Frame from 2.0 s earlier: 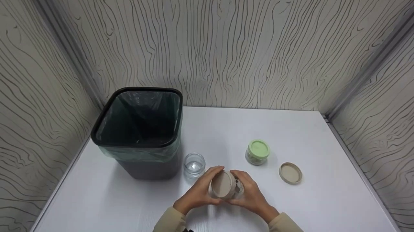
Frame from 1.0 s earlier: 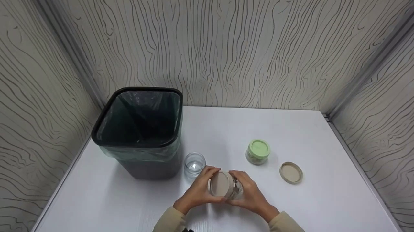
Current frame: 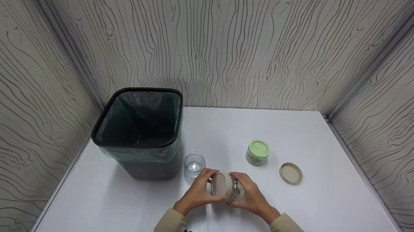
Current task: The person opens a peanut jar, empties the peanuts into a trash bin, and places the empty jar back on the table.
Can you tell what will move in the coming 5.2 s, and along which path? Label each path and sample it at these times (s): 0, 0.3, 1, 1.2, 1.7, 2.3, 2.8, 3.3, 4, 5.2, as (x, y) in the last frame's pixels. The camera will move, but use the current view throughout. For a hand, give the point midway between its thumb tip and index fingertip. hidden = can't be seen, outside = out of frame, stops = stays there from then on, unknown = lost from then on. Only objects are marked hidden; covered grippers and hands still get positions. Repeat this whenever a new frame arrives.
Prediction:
clear glass peanut jar: (235, 188) (236, 187) (237, 187) (239, 187) (241, 187) (241, 187) (244, 186) (245, 185) (246, 182) (247, 180)
beige jar lid: (221, 185) (219, 182) (217, 182) (217, 181) (216, 183) (216, 184) (214, 184) (216, 182) (218, 179) (221, 175)
left hand: (229, 190) (227, 186) (225, 185) (225, 184) (224, 186) (224, 188) (223, 187) (223, 186) (222, 184) (225, 180)
right hand: (232, 192) (235, 192) (240, 193) (241, 192) (243, 192) (244, 193) (247, 191) (248, 191) (250, 188) (252, 186)

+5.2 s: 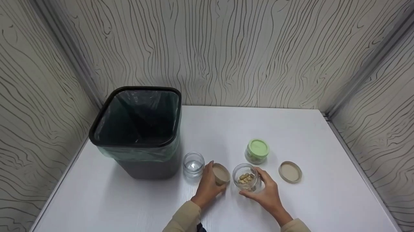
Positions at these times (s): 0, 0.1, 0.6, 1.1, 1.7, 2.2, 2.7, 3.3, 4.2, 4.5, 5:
left hand: (224, 179) (225, 178) (224, 176) (223, 174) (225, 174) (229, 178) (219, 176) (187, 174) (105, 165) (97, 152) (95, 124)

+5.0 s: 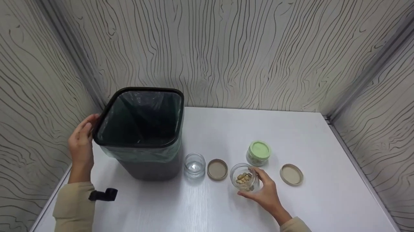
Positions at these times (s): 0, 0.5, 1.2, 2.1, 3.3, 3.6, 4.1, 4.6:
clear glass peanut jar: (245, 178) (242, 176) (235, 160) (225, 143) (210, 117) (205, 112) (198, 108) (192, 105)
left hand: (99, 124) (107, 123) (110, 121) (113, 119) stops
right hand: (249, 184) (247, 182) (239, 167) (229, 150) (214, 122) (210, 117) (203, 112) (197, 108)

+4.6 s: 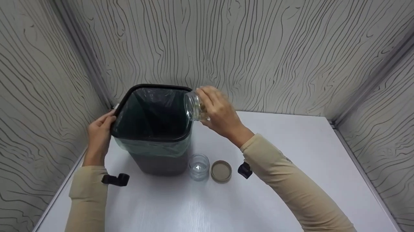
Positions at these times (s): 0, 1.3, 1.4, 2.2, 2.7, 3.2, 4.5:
clear glass peanut jar: (199, 106) (188, 107) (187, 107) (184, 106) stops
right hand: (204, 109) (194, 105) (193, 105) (189, 105) (189, 107) stops

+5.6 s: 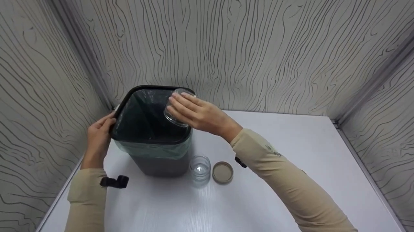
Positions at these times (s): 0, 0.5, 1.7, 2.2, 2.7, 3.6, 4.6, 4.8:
clear glass peanut jar: (180, 108) (180, 106) (179, 107) (184, 107) (193, 107) (209, 117) (223, 130) (228, 134)
right hand: (181, 113) (180, 113) (178, 114) (191, 108) (202, 109) (218, 120) (231, 136) (235, 140)

